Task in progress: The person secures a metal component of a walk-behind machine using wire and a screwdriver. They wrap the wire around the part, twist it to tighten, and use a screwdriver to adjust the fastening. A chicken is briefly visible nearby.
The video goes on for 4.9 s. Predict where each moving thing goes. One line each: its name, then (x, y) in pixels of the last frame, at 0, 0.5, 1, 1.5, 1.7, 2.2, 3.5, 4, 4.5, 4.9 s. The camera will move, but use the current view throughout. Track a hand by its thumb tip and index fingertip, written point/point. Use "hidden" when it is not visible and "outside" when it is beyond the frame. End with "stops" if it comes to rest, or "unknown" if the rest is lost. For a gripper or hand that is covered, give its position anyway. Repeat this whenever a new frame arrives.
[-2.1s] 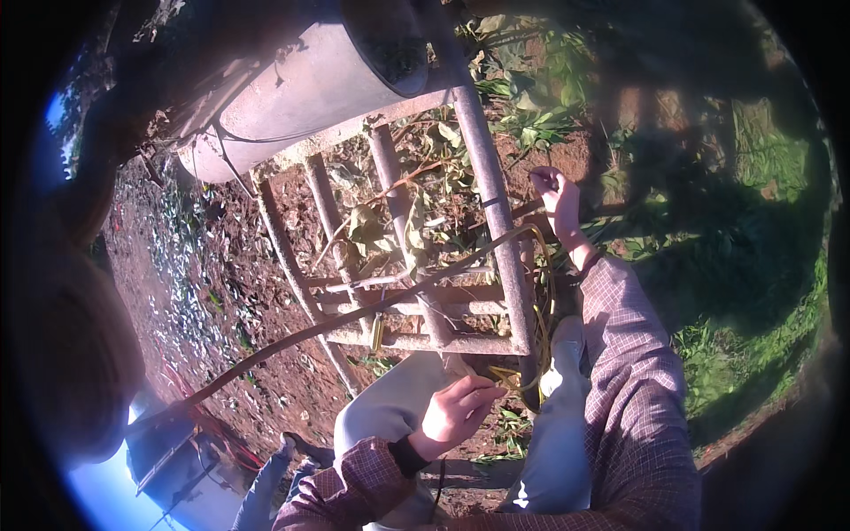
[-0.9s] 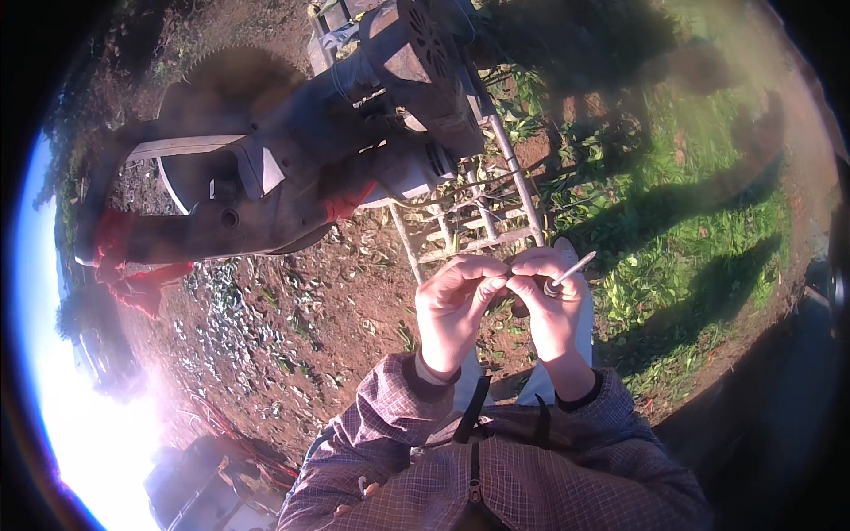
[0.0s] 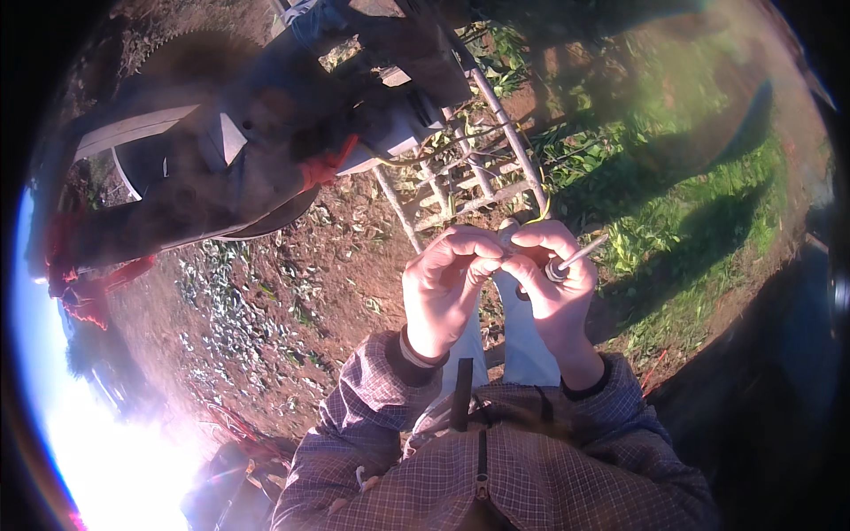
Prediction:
black-handled screwdriver: (560, 267) (577, 258) (563, 266) (489, 154) (482, 142) (488, 143) (514, 202) (509, 211) (515, 210) (517, 211)
small dark screw cap: (505, 256) (524, 252) (516, 258) (442, 144) (435, 126) (441, 130) (475, 188) (470, 201) (475, 197) (477, 197)
left hand: (497, 262)/(495, 253) (519, 263)/(517, 246) (514, 264)/(510, 251) (435, 150)/(435, 141) (428, 137)/(429, 129) (433, 136)/(425, 119) (464, 198)/(466, 190) (457, 205)/(466, 205) stops
right hand: (506, 260)/(515, 243) (529, 253)/(533, 245) (511, 260)/(520, 243) (450, 153)/(448, 138) (444, 138)/(441, 121) (445, 141)/(465, 112) (482, 197)/(479, 185) (481, 207)/(476, 195) (487, 207)/(483, 194) (492, 210)/(484, 195)

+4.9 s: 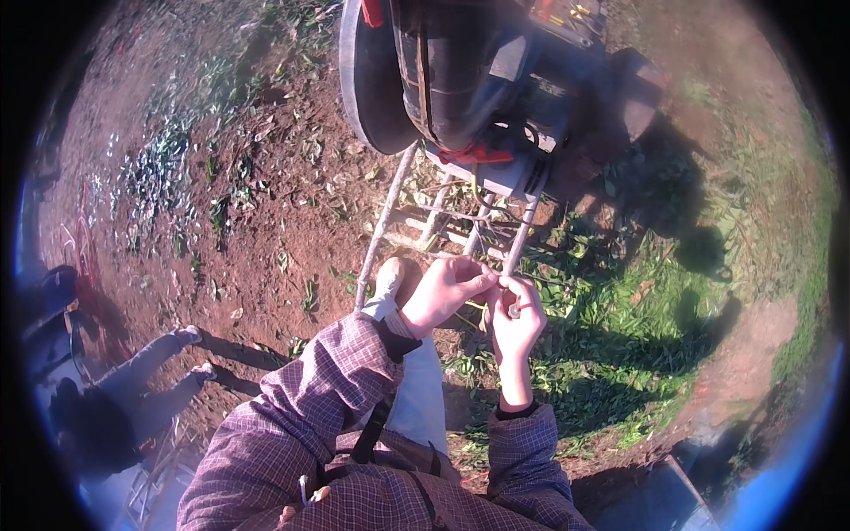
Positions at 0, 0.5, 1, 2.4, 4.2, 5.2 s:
black-handled screwdriver: (514, 309) (512, 303) (524, 300) (561, 220) (542, 210) (554, 214)
small dark screw cap: (499, 277) (494, 272) (504, 265) (543, 186) hidden hidden
left hand: (494, 275)/(491, 283) (489, 270)/(489, 276) (500, 264)/(500, 267) (536, 186)/(539, 181) stops
right hand: (493, 292)/(502, 278) (491, 284)/(500, 273) (501, 273)/(509, 264) (541, 198)/(552, 192) (534, 191)/(528, 194) (543, 185)/(539, 187)

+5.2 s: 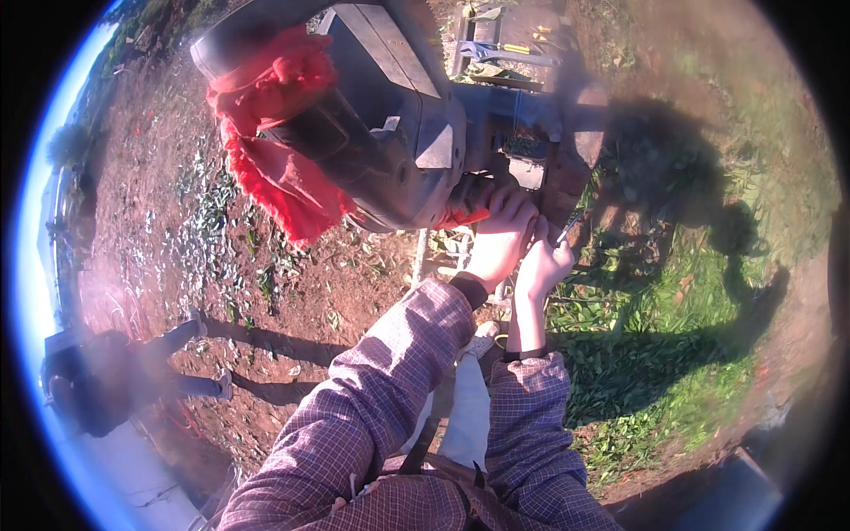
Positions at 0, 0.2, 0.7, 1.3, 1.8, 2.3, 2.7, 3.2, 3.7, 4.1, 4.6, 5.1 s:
black-handled screwdriver: (559, 240) (557, 237) (580, 253) (603, 271) (557, 143) (526, 125) (578, 202) (531, 292) (522, 272) (520, 268) (507, 274) (517, 270)
left hand: (533, 221)/(532, 213) (533, 223)/(534, 215) (536, 231)/(534, 224) (525, 240)/(523, 219) (516, 244)/(493, 213) (497, 253)/(485, 225) (500, 247)/(494, 201) (507, 228)/(497, 205) (522, 218)/(524, 200) (520, 209)/(525, 197) (532, 238)/(538, 265) (526, 242)/(531, 264)
right hand: (543, 217)/(541, 219) (545, 218)/(543, 223) (545, 225)/(540, 230) (593, 260)/(580, 268) (551, 146)/(552, 140) (527, 130)/(530, 124) (569, 205)/(581, 188) (524, 302)/(537, 276) (512, 282)/(533, 255) (511, 278)/(536, 253) (515, 274)/(514, 263) (513, 286)/(516, 268)

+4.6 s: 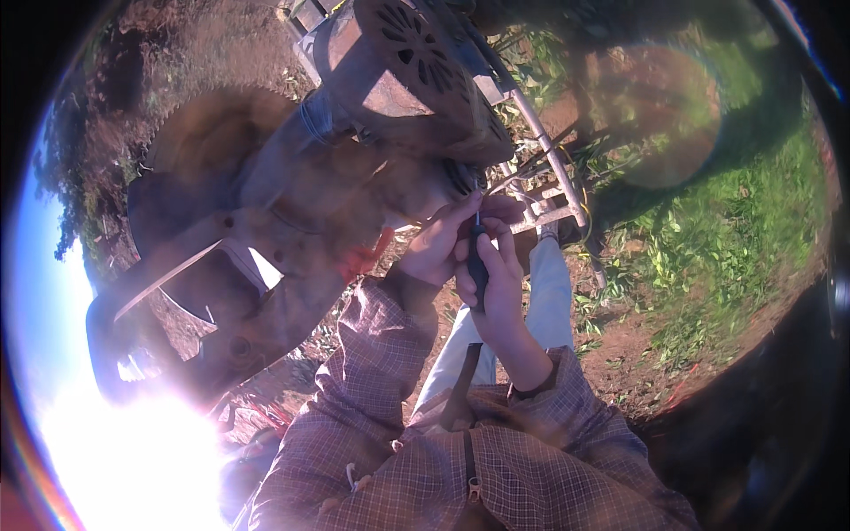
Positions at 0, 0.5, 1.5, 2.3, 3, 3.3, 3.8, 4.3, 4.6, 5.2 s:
black-handled screwdriver: (477, 239) (483, 231) (488, 234) (503, 221) (495, 224) (503, 220) (500, 232) (500, 221) (501, 235) (498, 241)
left hand: (476, 189)/(508, 205) (480, 190)/(502, 206) (481, 185)/(500, 201) (493, 183)/(502, 194) (491, 184)/(500, 195) (493, 176)/(501, 189) (496, 176)/(505, 190) (494, 171)/(512, 185) (490, 182)/(505, 197) (492, 187)/(512, 193)
right hand: (484, 236)/(480, 221) (485, 253)/(484, 225) (496, 237)/(485, 246) (485, 227)/(498, 226) (511, 217)/(490, 236) (494, 223)/(502, 225) (511, 214)/(496, 233) (495, 224)/(500, 226) (510, 217)/(492, 234) (504, 223)/(488, 240)

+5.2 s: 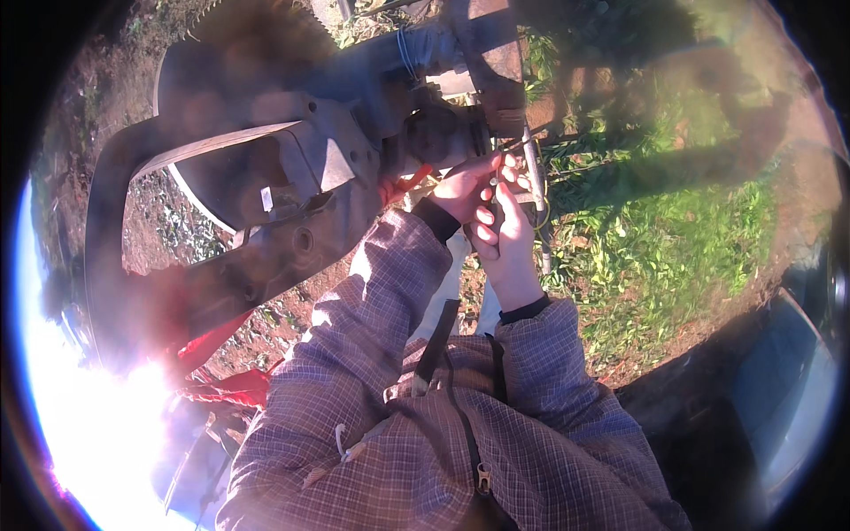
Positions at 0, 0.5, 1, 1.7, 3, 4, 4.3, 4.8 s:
left hand: (498, 155)/(514, 165) (498, 148)/(515, 159) (502, 154)/(512, 166) (500, 156)/(515, 165) (498, 158)/(514, 165) (486, 155)/(483, 153) (485, 125)/(470, 122) (473, 122)/(465, 116)
right hand: (506, 187)/(490, 198) (501, 187)/(489, 195) (496, 191)/(489, 190) (496, 184)/(488, 198) (493, 191)/(492, 190) (510, 189)/(486, 190) (487, 191)/(497, 181) (498, 189)/(480, 171)

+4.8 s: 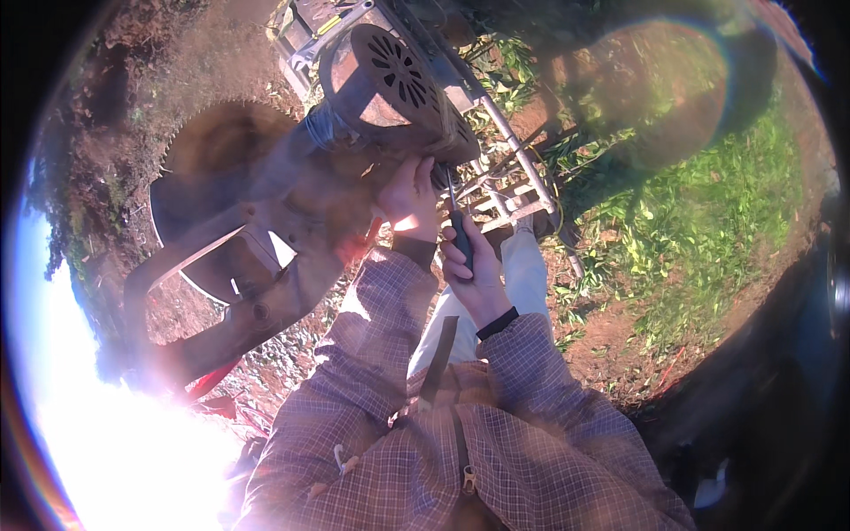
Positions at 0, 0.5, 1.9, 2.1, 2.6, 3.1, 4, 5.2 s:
black-handled screwdriver: (457, 223) (462, 220) (472, 212) (467, 216) (477, 218) (466, 217) (570, 115) (383, 94)
left hand: (429, 159)/(423, 155) (429, 158)/(423, 156) (461, 171)/(479, 171) (457, 171)/(474, 173) (458, 163)/(475, 166) (453, 170)/(466, 167) (429, 120)/(319, 115) (357, 113)/(275, 214)
right hand: (469, 216)/(450, 203) (473, 212)/(456, 203) (473, 211)/(463, 216) (473, 213)/(461, 220) (490, 214)/(472, 216) (479, 211)/(465, 220) (548, 113)/(546, 128) (400, 82)/(391, 77)

